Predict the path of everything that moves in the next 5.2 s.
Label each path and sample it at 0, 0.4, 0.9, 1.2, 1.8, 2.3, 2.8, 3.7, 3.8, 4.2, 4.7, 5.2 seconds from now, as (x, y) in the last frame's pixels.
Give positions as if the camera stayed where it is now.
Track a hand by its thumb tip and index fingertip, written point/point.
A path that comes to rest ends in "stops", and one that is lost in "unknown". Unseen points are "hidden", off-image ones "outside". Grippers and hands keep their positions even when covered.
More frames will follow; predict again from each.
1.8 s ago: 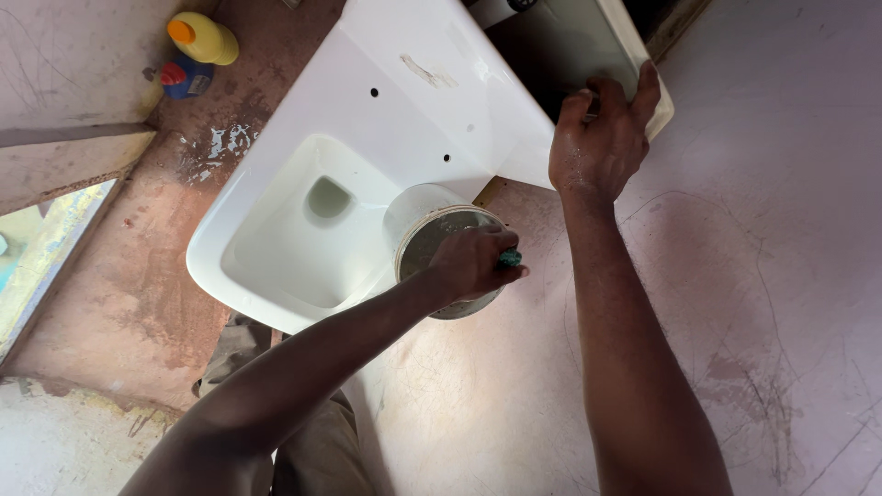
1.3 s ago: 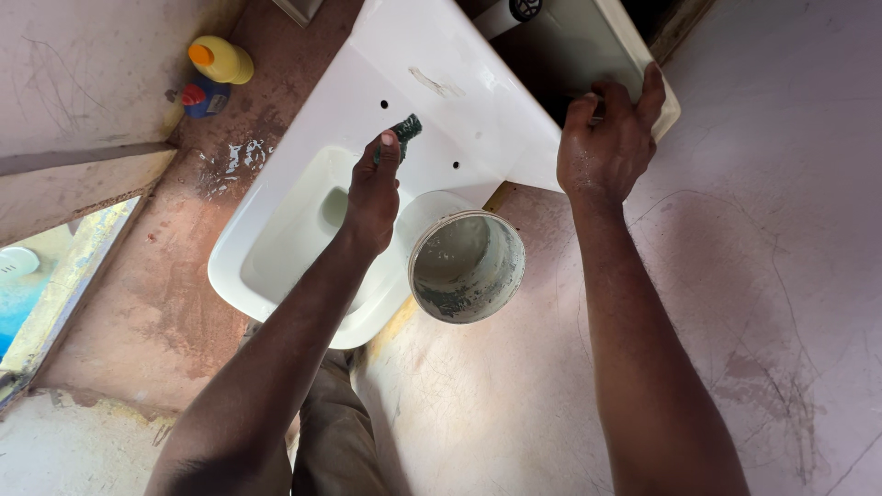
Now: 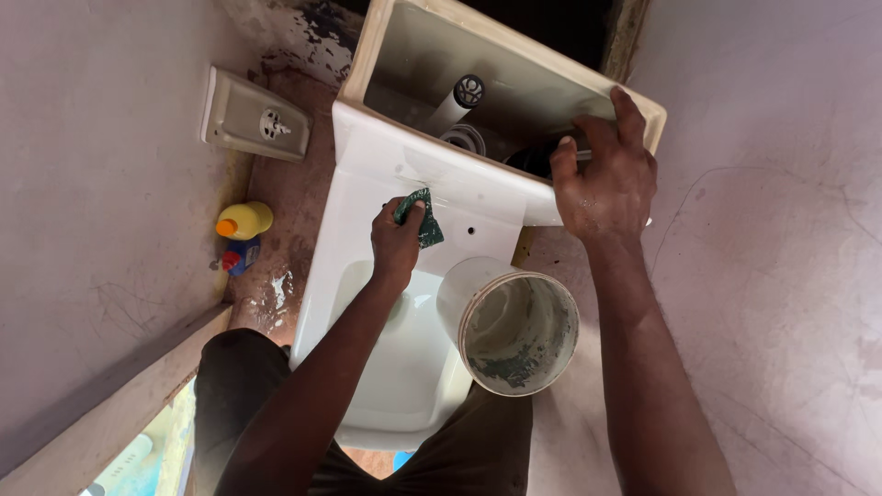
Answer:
green scouring pad: (420, 219) (418, 226) (424, 221) (417, 222) (470, 264) hidden hidden (536, 265) (516, 258) (400, 219) (386, 194) (381, 189)
white plastic bucket: (510, 327) (510, 327) (510, 327) (510, 327) (510, 327) (510, 327) (524, 348) (506, 280) stops
left hand: (421, 202)/(424, 209) (420, 206)/(417, 221) (410, 206)/(416, 215) (411, 215)/(419, 211) (454, 254)/(473, 234) (434, 235)/(440, 225) (497, 320)/(507, 286) (432, 228)/(435, 206) (422, 221)/(420, 197) (387, 207)/(385, 191) (380, 193)/(376, 183) (385, 187)/(373, 182)
right hand: (568, 144)/(579, 121) (552, 151)/(561, 143) (558, 154)/(567, 132) (559, 151)/(575, 131) (464, 271)/(462, 244) (485, 315)/(478, 310) (484, 306)/(483, 297) (529, 262)/(537, 249) (510, 254)/(519, 241) (392, 219)/(399, 213) (388, 194)/(392, 191) (394, 195)/(399, 194)

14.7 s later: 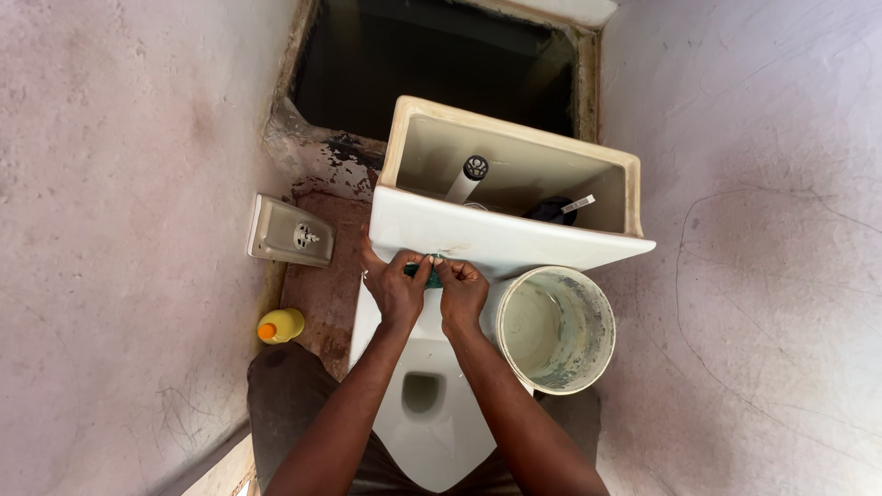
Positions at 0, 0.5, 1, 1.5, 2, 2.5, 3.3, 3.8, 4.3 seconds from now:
green scouring pad: (430, 271) (431, 270) (431, 269) (432, 273) (434, 271) (435, 261) (446, 265) (507, 301) (485, 324)
left hand: (430, 259)/(416, 263) (430, 258)/(417, 260) (427, 257)/(417, 259) (428, 258)/(420, 266) (430, 252)/(423, 261) (429, 250)/(422, 258) (442, 259)/(434, 266) (496, 291)/(516, 286) (492, 291)/(509, 289)
right hand: (440, 259)/(437, 265) (439, 258)/(437, 264) (438, 257)/(436, 263) (439, 260)/(437, 268) (440, 252)/(438, 261) (439, 249)/(438, 258) (447, 259)/(449, 260) (517, 318)/(505, 308) (482, 324)/(480, 313)

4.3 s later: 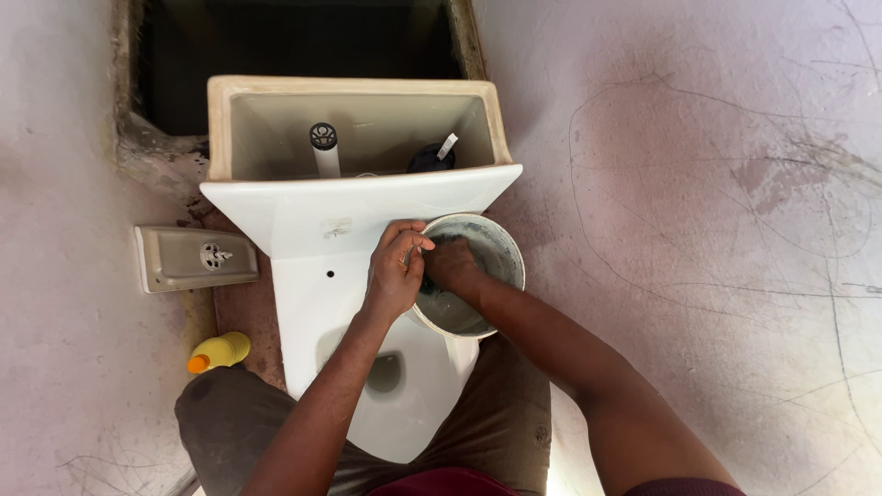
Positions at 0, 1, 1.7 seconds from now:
green scouring pad: (430, 282) (448, 247) (436, 261)
left hand: (414, 252)/(428, 245) (445, 249)/(437, 238) (387, 237)/(402, 230)
right hand: (427, 284)/(423, 274) (453, 250)/(449, 231) (444, 268)/(432, 253)

